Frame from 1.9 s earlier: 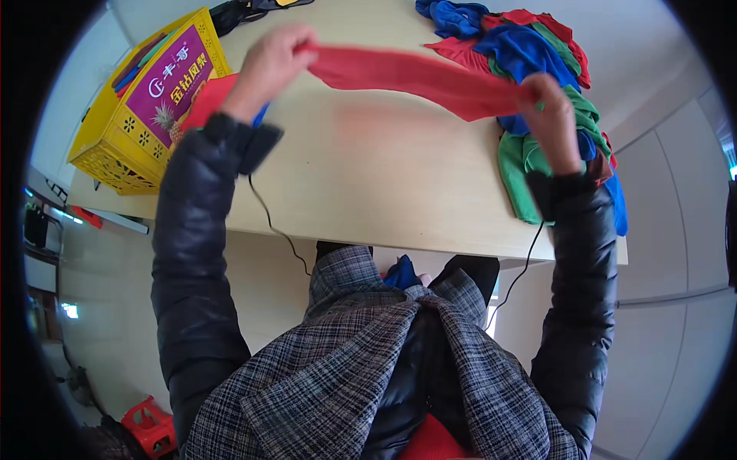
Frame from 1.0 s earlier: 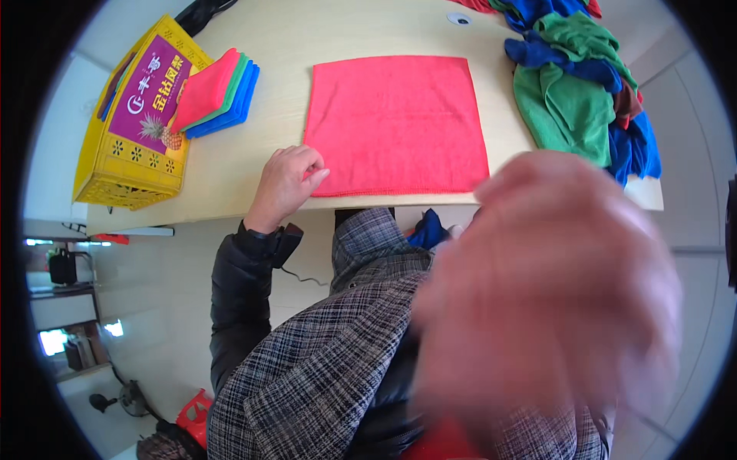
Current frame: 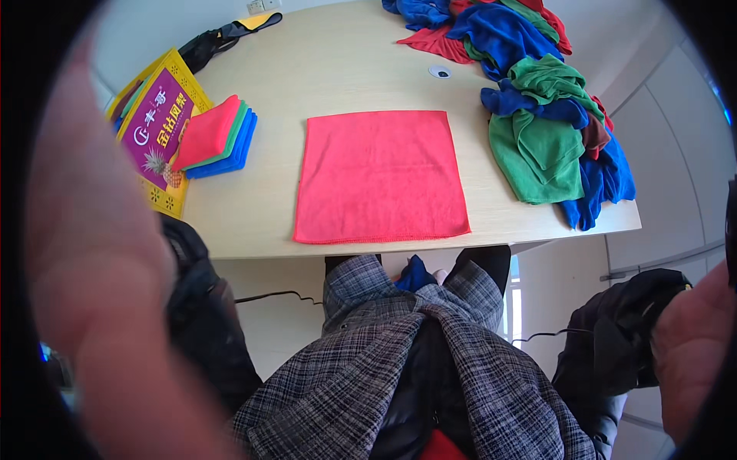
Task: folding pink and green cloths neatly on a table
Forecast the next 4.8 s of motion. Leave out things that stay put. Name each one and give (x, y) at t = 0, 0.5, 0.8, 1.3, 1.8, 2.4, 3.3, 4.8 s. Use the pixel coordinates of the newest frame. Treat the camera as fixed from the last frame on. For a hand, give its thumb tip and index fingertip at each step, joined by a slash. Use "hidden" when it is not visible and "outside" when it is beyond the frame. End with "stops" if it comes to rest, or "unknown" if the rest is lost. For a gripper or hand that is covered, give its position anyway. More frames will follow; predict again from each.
right hand: (661, 316)/(717, 149) (691, 351)/(716, 335) (685, 363)/(699, 358) (548, 135)/(582, 51) (381, 193)/(391, 160) (370, 172)/(380, 142) (390, 129)/(399, 108) (440, 237)/(447, 197)

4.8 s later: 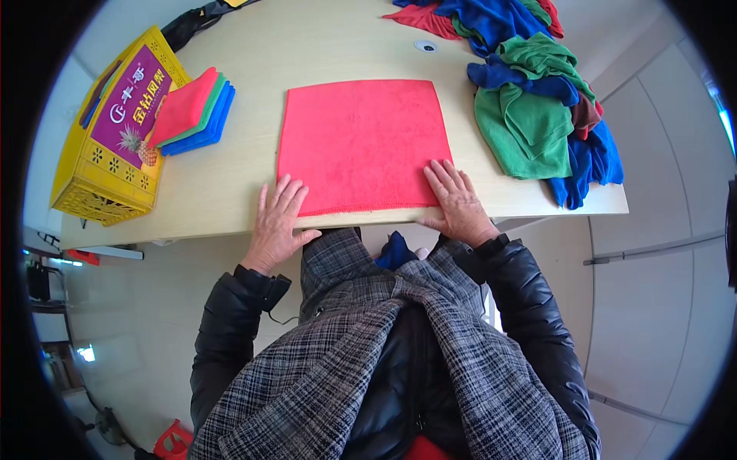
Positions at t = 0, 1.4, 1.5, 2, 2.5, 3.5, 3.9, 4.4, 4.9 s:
pink cloth: (364, 146) (357, 139) (358, 138) (359, 135) (358, 146) (362, 159) (364, 176) (363, 174) (358, 117)
left hand: (309, 223)/(304, 187) (288, 121)/(285, 122) (288, 118)/(285, 119) (285, 140)/(277, 124) (276, 176)/(265, 155) (347, 197)/(348, 184) (350, 218)/(353, 207) (303, 220)/(305, 206) (268, 93)/(269, 85)
right hand: (426, 206)/(433, 165) (425, 113)/(428, 114) (429, 109)/(433, 112) (443, 124)/(448, 120) (445, 165)/(447, 147) (401, 192)/(395, 177) (409, 214)/(400, 202) (437, 203)/(432, 194) (454, 94)/(456, 86)

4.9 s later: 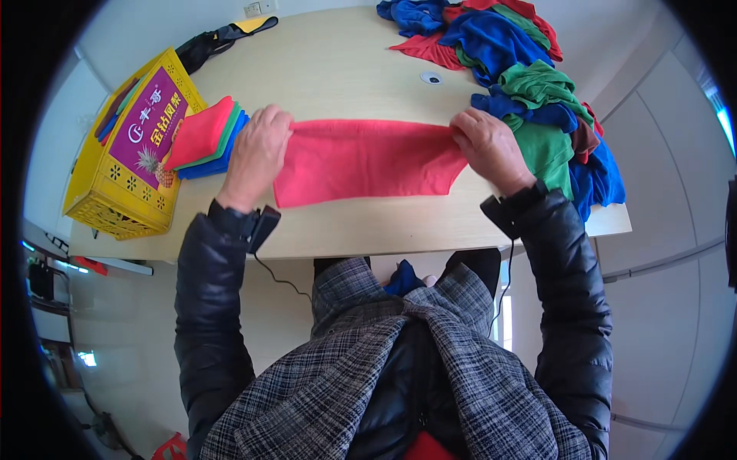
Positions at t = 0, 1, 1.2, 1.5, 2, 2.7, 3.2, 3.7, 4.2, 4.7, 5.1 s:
pink cloth: (368, 159) (374, 193) (367, 194) (370, 195) (378, 191) (376, 190) (373, 190) (371, 192) (360, 192) (397, 190) (399, 184)
left hand: (285, 132)/(286, 124) (306, 225)/(304, 215) (306, 189)/(304, 178) (302, 178)/(298, 171) (353, 196)/(354, 173) (322, 202)/(310, 174) (308, 194)/(292, 190) (301, 191)/(305, 184) (283, 188)/(286, 171) (388, 157)/(381, 130) (418, 178)/(415, 146)
right hand: (457, 133)/(459, 125) (446, 225)/(444, 212) (414, 202)/(418, 178) (410, 195)/(424, 166) (397, 200)/(410, 168) (433, 190)/(446, 165) (367, 221)/(375, 185) (352, 234)/(368, 193) (340, 241)/(356, 197) (352, 265)/(357, 221) (362, 262)/(356, 237)

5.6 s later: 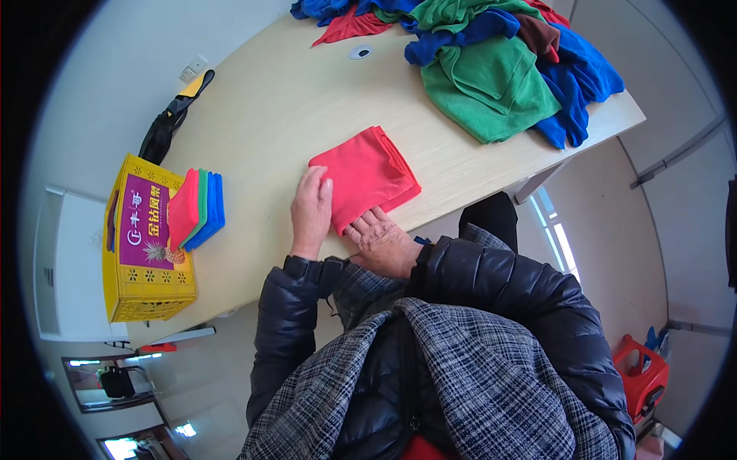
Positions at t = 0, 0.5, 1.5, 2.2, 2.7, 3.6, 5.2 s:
pink cloth: (367, 177) (365, 171) (359, 185) (359, 178) (320, 184) stops
left hand: (331, 182)/(326, 165) (355, 204)/(341, 175) (346, 181)/(329, 157) (359, 204)/(343, 177) (165, 354)/(163, 353) (236, 358)/(232, 351) (329, 383)/(307, 364)
right hand: (356, 258)/(346, 228) (339, 235)/(338, 210) (363, 174)/(362, 144) (371, 188)/(369, 156) (400, 176)/(402, 148) unknown

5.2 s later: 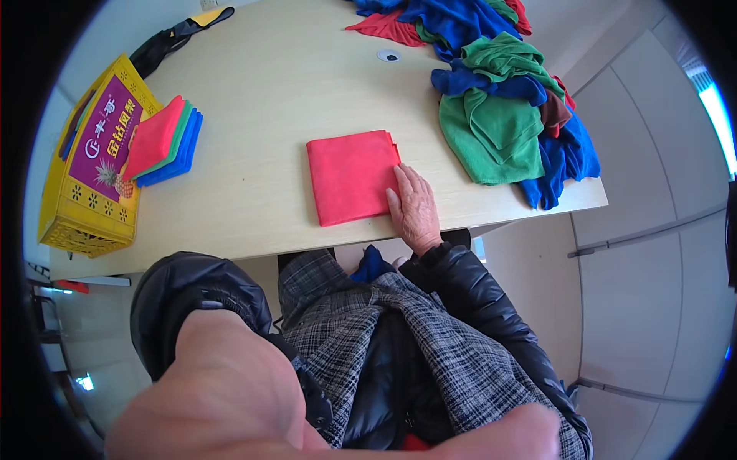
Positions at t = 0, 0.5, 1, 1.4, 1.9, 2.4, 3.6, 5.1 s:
pink cloth: (354, 177) (354, 177) (354, 177) (354, 177) (341, 174) (295, 212) (153, 124) (153, 131)
left hand: (417, 371)/(384, 352) (490, 271)/(440, 250) (379, 243)/(377, 240) (353, 207)/(349, 184) (358, 220)/(345, 182) (287, 257)/(286, 250) (144, 132)/(149, 131) (132, 146)/(143, 143)

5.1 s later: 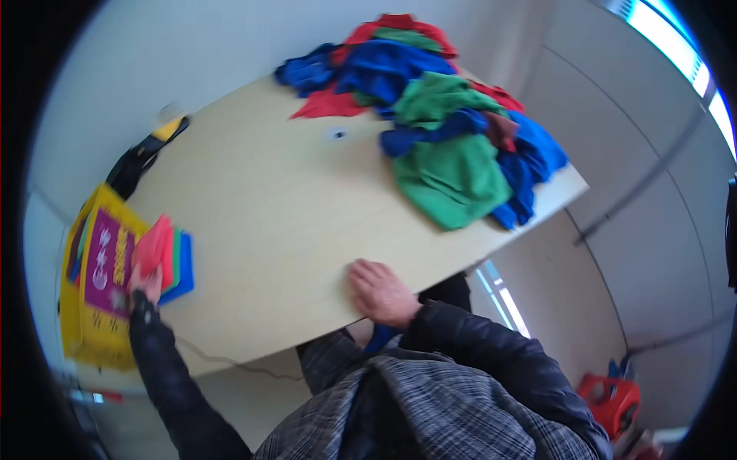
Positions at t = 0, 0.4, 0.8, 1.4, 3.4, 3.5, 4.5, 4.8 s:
green cloth: (435, 100) (435, 100) (441, 99) (386, 88) (385, 206) (388, 206) (339, 220) (326, 227)
left hand: (138, 265)/(147, 260) (192, 299)/(199, 300) (260, 314)/(263, 319) (265, 309)/(267, 312) (358, 308)/(340, 296) (359, 303)/(339, 290) (245, 263)/(236, 252) (210, 298)/(201, 294)
right hand: (359, 294)/(355, 275) (463, 158)/(464, 155) (468, 85)/(467, 72) (392, 5)/(387, 6) (464, 52)/(451, 61) (470, 53)/(457, 60) (504, 54)/(483, 48) (513, 67)/(493, 62)

